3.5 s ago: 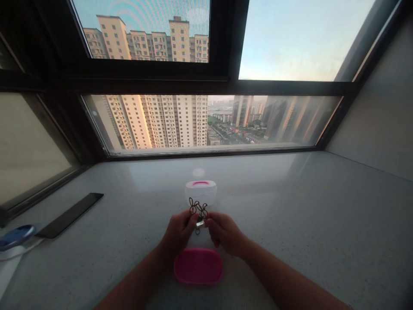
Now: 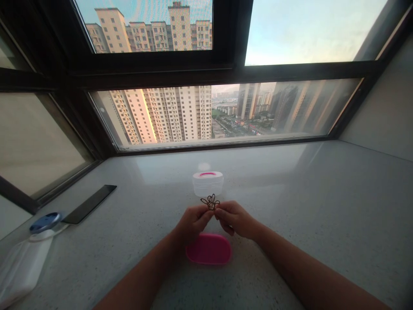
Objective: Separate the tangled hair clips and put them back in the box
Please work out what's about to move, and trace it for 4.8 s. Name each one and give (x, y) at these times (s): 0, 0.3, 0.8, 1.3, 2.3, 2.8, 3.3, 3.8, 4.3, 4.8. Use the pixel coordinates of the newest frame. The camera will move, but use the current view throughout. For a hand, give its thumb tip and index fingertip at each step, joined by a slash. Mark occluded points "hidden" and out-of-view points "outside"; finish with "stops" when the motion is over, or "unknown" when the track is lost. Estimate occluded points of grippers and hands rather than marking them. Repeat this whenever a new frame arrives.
brown bunny-shaped hair clip: (211, 203) (210, 203) (210, 202) (209, 201) (203, 202) (193, 193) (212, 207) (203, 198) (198, 196) (197, 197)
brown bunny-shaped hair clip: (211, 205) (211, 204) (211, 204) (212, 202) (220, 199) (222, 189) (218, 208) (219, 203) (218, 199) (219, 195)
left hand: (214, 213)/(213, 222) (212, 212)/(212, 221) (212, 212)/(213, 220) (211, 209)/(211, 214) (200, 204)/(200, 213) (193, 195)/(196, 199) (214, 211)/(217, 211) (205, 203)/(204, 203) (201, 201)/(201, 201) (201, 201)/(201, 200)
right hand: (215, 210)/(219, 220) (215, 210)/(219, 221) (214, 211)/(217, 220) (216, 207)/(218, 217) (226, 197)/(233, 211) (229, 192)/(227, 201) (212, 219)/(212, 227) (219, 214)/(213, 216) (218, 209)/(217, 216) (219, 204)/(218, 211)

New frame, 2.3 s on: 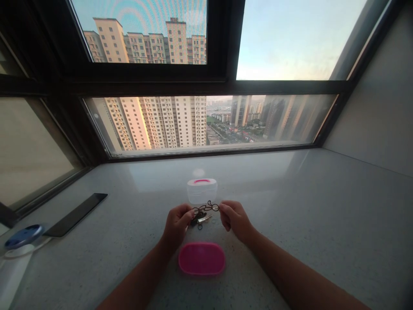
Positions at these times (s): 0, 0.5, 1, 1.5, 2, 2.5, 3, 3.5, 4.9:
brown bunny-shaped hair clip: (197, 210) (188, 200) (206, 215) (197, 205) (193, 203) stops
brown bunny-shaped hair clip: (214, 207) (216, 197) (211, 216) (213, 210) (212, 206) (213, 203) stops
left hand: (194, 211)/(194, 221) (187, 203)/(190, 206) (208, 219)/(211, 219) (199, 211)/(198, 211) (195, 209)/(195, 209) stops
right hand: (220, 205)/(226, 218) (223, 199)/(221, 208) (206, 227)/(206, 235) (213, 222)/(207, 224) (212, 217)/(211, 224) (213, 211)/(212, 219) (213, 209)/(214, 219) (215, 211)/(214, 218) (214, 208)/(217, 218)

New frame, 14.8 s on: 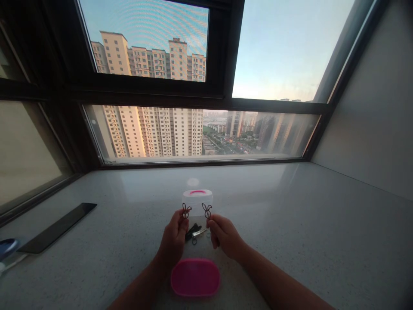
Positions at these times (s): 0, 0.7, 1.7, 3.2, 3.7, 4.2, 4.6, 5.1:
brown bunny-shaped hair clip: (207, 212) (207, 215) (208, 227) (208, 213) stops
right hand: (209, 221)/(208, 230) (208, 223)/(208, 232) (214, 235)/(219, 246) (212, 219)/(213, 231) stops

